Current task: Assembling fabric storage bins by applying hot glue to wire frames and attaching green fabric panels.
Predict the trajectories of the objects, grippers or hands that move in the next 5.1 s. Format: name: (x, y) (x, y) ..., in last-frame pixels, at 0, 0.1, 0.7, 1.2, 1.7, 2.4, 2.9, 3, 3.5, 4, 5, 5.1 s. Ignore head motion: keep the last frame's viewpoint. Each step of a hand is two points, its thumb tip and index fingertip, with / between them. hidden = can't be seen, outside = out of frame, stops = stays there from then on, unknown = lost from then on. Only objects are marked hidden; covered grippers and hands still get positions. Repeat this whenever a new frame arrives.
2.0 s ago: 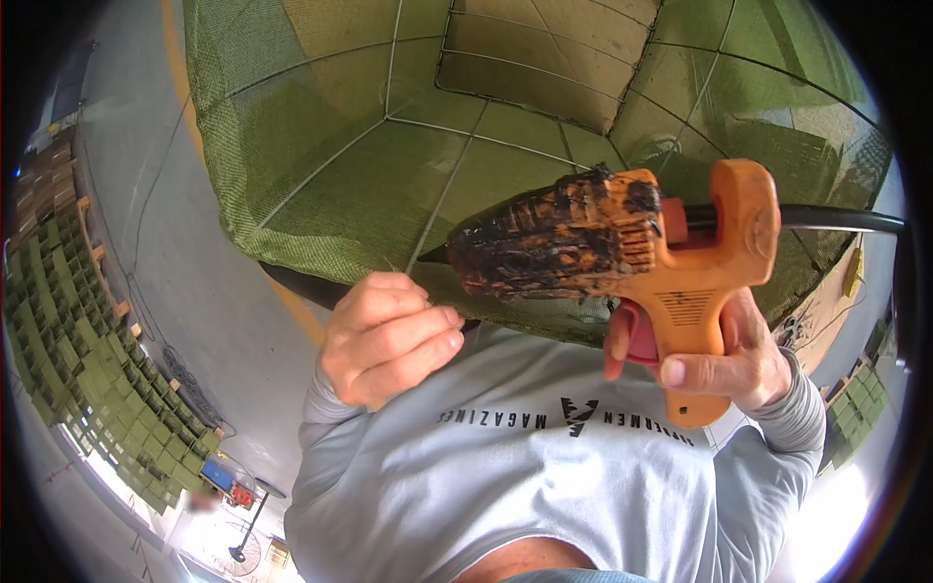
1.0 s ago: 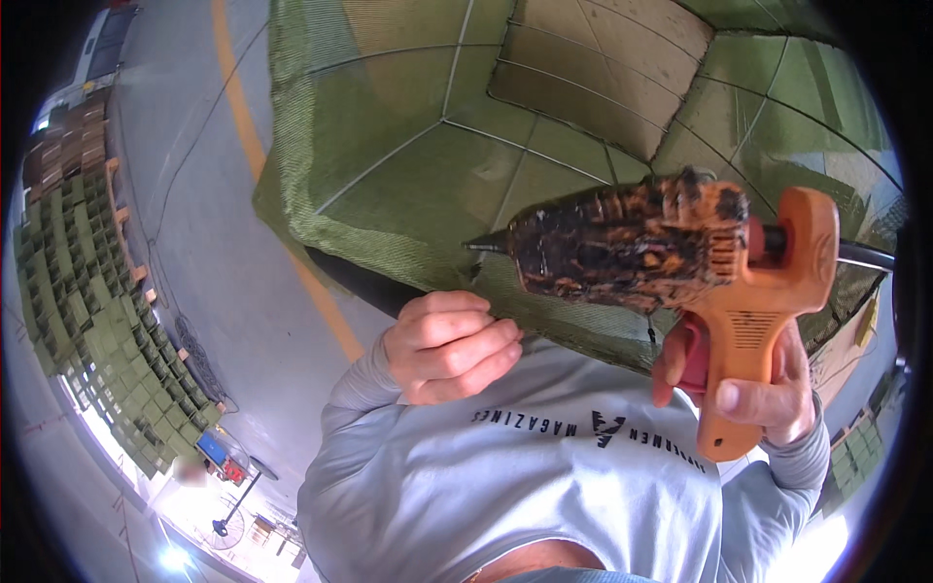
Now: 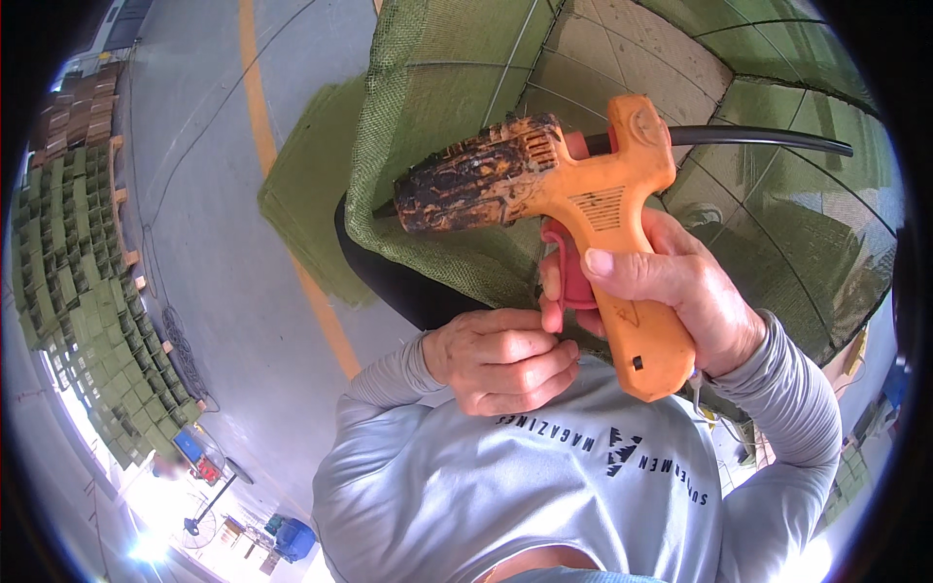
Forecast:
orange hot glue gun: (576, 189) (574, 199) (606, 170) (662, 104) (660, 100) (687, 111) (822, 261) (756, 180) hidden (868, 451) hidden (896, 260)
green fabric wire-frame bin: (620, 131) (618, 137) (625, 125) (622, 154) (644, 152) (673, 151) (695, 138) (702, 144) (690, 145) (680, 186) (635, 182) (633, 184)
right hand: (591, 257)/(552, 244) (589, 270)/(552, 254) (614, 255)/(566, 231) (705, 166)/(627, 147) (703, 166)/(625, 149) (700, 173)/(634, 146) (839, 395)/(758, 343) (782, 293)/(702, 302) unknown

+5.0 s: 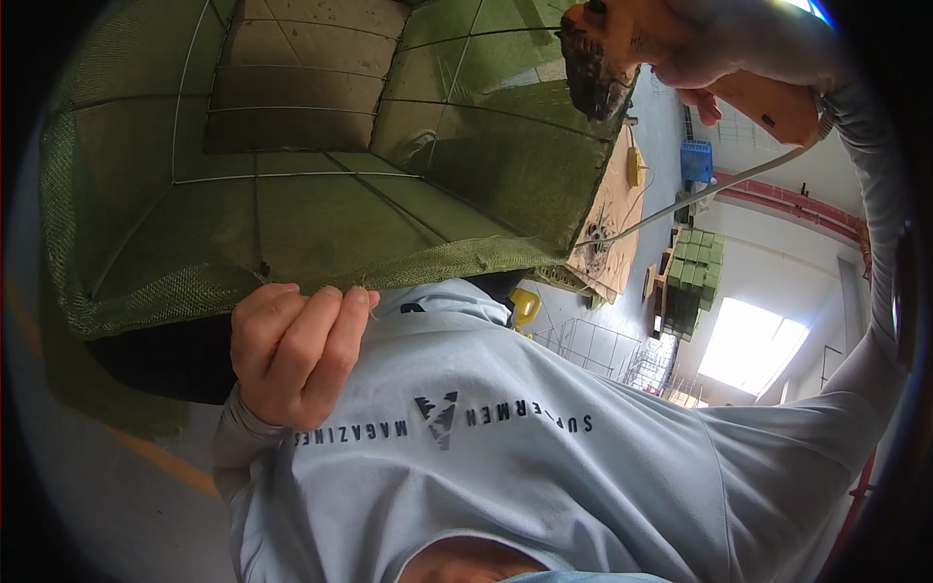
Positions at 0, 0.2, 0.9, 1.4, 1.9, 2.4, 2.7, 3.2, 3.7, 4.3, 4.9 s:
orange hot glue gun: (649, 36) (643, 44) (636, 50) (710, 95) (750, 71) (688, 197) (639, 179) (609, 140) (605, 156) stops
green fabric wire-frame bin: (313, 131) (313, 134) (310, 135) (327, 123) (366, 101) (449, 9) outside outside outside outside (439, 9)
left hand: (367, 294)/(361, 294) (367, 294)/(360, 292) (369, 296)/(363, 292) (355, 284)/(351, 284) (364, 272)/(353, 267) (351, 159)/(343, 130) (331, 66)/(322, 44) (322, 25)/(318, 11) (352, 4)/outside (348, 4)/outside (290, 16)/(296, 0)
right hand: (668, 80)/(690, 97) (673, 89)/(695, 106) (695, 110)/(709, 124) (709, 142)/(693, 133) (817, 166)/(797, 146) (674, 202)/(667, 185) (619, 177)/(612, 170) (605, 141)/(593, 133) (622, 187)/(614, 192) (625, 243)/(621, 245) (506, 326)/(495, 340)

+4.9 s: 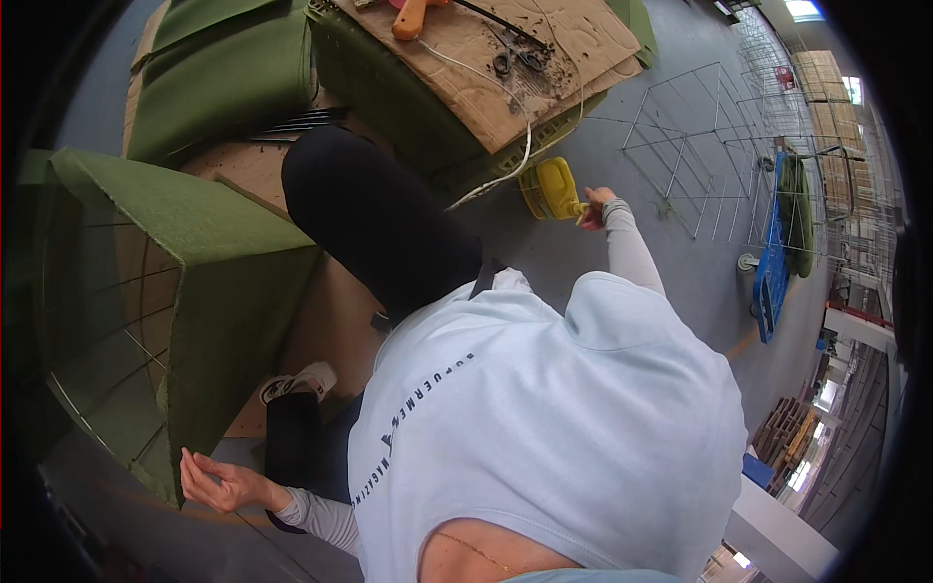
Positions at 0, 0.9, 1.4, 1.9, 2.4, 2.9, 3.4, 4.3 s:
green fabric wire-frame bin: (168, 306) (139, 362) (136, 384) (141, 371) (138, 384) (137, 374) (136, 393) (141, 396)
left hand: (188, 452)/(180, 447) (207, 453)/(193, 455) (197, 367)/(167, 362) (183, 339)/(192, 345) (199, 397)/(172, 392) (204, 371)/(185, 358) (186, 429)/(175, 429) (172, 449)/(157, 433)
right hand: (577, 189)/(582, 207) (622, 131)/(618, 137) (207, 349)/(164, 355) (195, 353)/(188, 326) (203, 353)/(200, 328) (217, 354)/(204, 321) (198, 405)/(186, 403) (182, 421)/(180, 409)

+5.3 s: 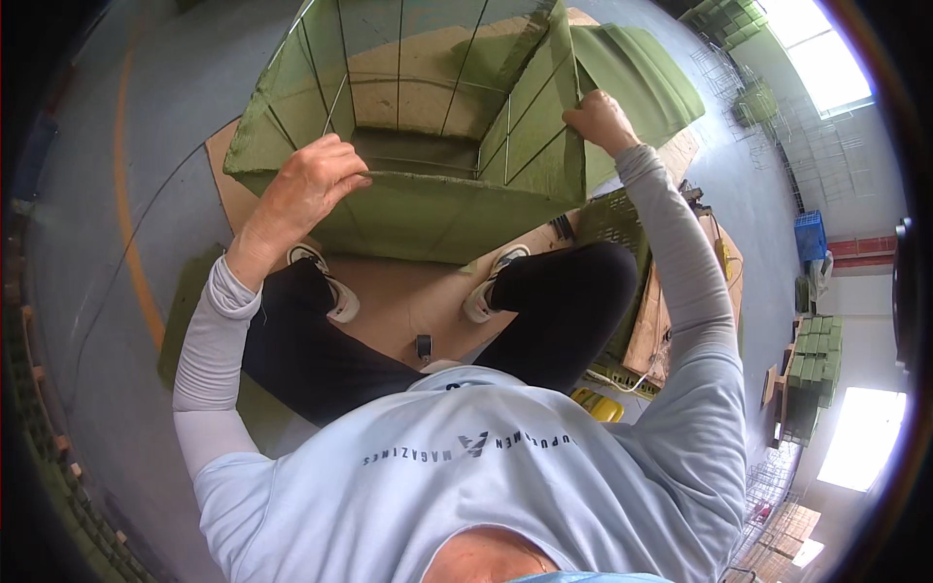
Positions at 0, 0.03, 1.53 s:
left hand: (362, 185)/(352, 175) (364, 185)/(353, 175) (259, 86)/(244, 103)
right hand: (552, 103)/(581, 120) (553, 102)/(583, 119) (492, 184)/(497, 154)

